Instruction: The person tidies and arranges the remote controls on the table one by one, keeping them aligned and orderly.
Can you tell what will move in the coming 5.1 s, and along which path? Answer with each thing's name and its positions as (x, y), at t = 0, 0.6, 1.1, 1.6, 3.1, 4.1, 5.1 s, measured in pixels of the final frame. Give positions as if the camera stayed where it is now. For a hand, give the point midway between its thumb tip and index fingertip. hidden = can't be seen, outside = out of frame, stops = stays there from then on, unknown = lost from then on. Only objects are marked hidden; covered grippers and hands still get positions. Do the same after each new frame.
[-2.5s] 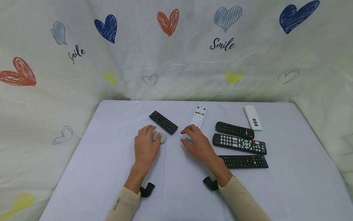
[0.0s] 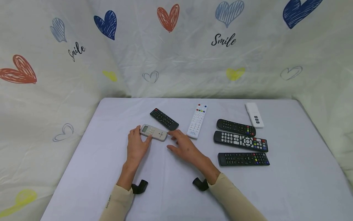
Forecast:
small off-white remote with display: (154, 133) (153, 132) (153, 134) (153, 137) (153, 138) (149, 140) (144, 142)
right hand: (171, 140) (169, 139) (168, 141) (165, 144) (161, 145) (157, 147) (152, 149)

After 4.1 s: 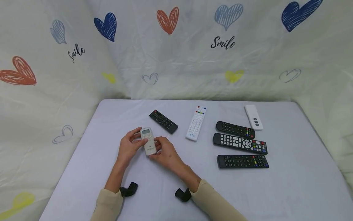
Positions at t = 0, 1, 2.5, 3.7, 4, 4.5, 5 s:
small off-white remote with display: (148, 142) (143, 143) (137, 145) (132, 146) stops
left hand: (148, 134) (144, 136) (139, 136) (135, 137) stops
right hand: (156, 149) (151, 151) (142, 154) (135, 154) stops

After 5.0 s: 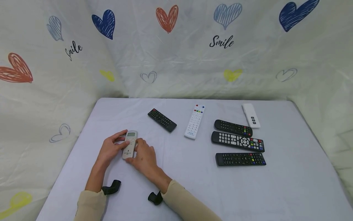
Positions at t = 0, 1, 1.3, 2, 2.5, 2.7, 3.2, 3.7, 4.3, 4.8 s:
left hand: (132, 136) (132, 137) (132, 137) (131, 136) (129, 130) (132, 128) (138, 125) (143, 124) (152, 123) (155, 122)
right hand: (134, 150) (135, 151) (135, 151) (134, 151) (139, 147) (143, 143) (155, 133) (162, 127) (171, 125) (174, 126)

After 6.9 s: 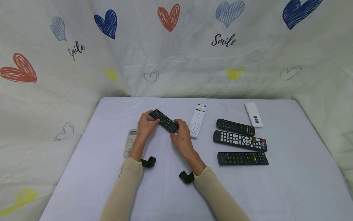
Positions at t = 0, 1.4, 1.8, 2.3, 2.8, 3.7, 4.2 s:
short black remote: (164, 121) (164, 122) (164, 122) (165, 125) (164, 126) (162, 130) (161, 131)
right hand: (177, 127) (172, 130) (172, 130) (171, 132) (170, 134) (169, 138) (167, 140)

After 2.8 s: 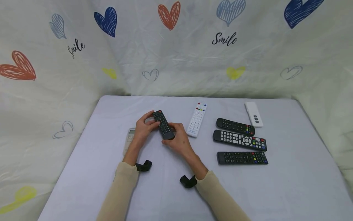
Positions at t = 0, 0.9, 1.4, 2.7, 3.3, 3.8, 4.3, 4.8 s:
short black remote: (164, 125) (162, 129) (161, 130) (158, 135) (157, 138) (154, 139) (152, 139) (151, 140)
left hand: (161, 117) (160, 119) (160, 120) (160, 124) (159, 127) (158, 128) (156, 128) (154, 129)
right hand: (170, 133) (168, 137) (167, 139) (163, 143) (160, 145) (158, 146) stops

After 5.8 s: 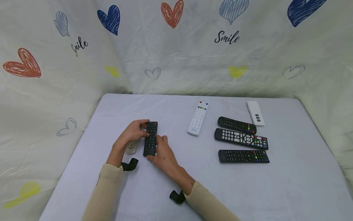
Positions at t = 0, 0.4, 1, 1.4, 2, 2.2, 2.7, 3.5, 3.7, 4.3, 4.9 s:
left hand: (154, 128) (153, 128) (153, 127) (153, 127) (152, 117) (153, 116) (159, 117) (171, 124) (175, 125) (181, 126) (185, 127)
right hand: (155, 146) (155, 146) (156, 146) (156, 146) (162, 139) (166, 137) (177, 129) (193, 121) (197, 120) (203, 117) (208, 115)

